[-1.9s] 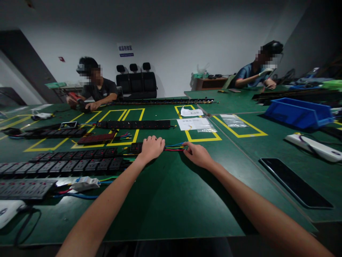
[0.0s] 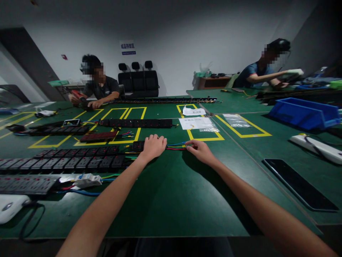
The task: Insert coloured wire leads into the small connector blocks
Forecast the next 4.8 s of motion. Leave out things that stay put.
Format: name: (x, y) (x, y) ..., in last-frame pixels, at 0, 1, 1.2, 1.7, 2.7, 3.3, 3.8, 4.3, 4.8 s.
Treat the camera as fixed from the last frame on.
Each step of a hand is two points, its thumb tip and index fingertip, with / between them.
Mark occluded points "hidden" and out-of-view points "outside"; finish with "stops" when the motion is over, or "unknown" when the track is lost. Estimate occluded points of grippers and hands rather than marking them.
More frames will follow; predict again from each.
short black socket block with coloured leads: (149, 146) (149, 145) (145, 143) (105, 140) (102, 137) (100, 140) stops
longer black socket strip with coloured leads: (78, 152) (78, 152) (78, 152) (78, 152) (78, 152) (83, 152) (116, 149) stops
left hand: (166, 139)/(162, 142) (157, 151)/(160, 141) (152, 146)/(158, 136) (113, 144)/(118, 134) (114, 139)/(110, 139) (119, 150)/(118, 144) (155, 151)/(151, 141) (152, 147)/(150, 141) (144, 146)/(147, 144)
right hand: (187, 147)/(185, 146) (196, 141)/(194, 138) (197, 140)/(194, 138) (194, 142)/(192, 140) (193, 142)/(189, 142) (192, 143)/(189, 142) (192, 144)/(189, 143) stops

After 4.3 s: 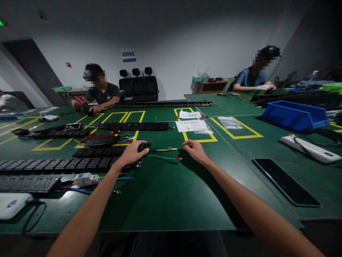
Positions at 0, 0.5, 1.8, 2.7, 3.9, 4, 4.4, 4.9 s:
left hand: (149, 148)/(147, 143) (141, 147)/(144, 146) (146, 151)/(148, 145) (150, 153)/(150, 148) stops

